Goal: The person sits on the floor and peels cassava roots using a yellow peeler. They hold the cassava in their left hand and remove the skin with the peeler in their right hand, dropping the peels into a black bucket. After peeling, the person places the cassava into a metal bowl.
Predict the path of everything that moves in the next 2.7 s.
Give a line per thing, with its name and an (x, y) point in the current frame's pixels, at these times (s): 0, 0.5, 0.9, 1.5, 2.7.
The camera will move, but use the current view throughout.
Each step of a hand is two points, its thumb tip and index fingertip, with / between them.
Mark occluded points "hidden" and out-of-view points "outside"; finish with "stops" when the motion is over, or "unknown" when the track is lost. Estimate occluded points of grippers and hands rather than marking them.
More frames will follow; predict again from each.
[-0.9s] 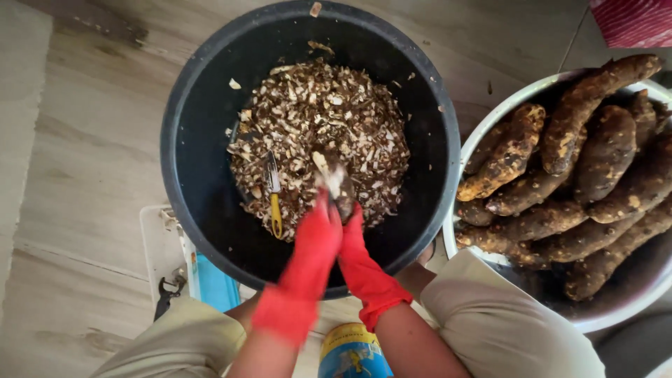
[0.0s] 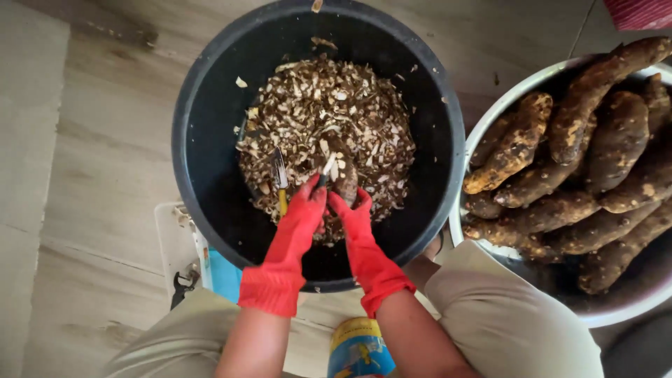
brown cassava root: (341, 172) (341, 181) (348, 181) (345, 192) (350, 188)
black-handled peeler: (323, 176) (337, 204) (336, 203) (327, 170) (332, 159)
left hand: (324, 189)/(319, 181) (340, 218)/(333, 202) (335, 219)/(329, 201) (324, 175)/(322, 169) (330, 163)/(329, 159)
right hand: (331, 194)/(358, 189) (333, 203)/(343, 193) (327, 213)/(352, 194) (319, 220)/(342, 201) (324, 220)/(346, 201)

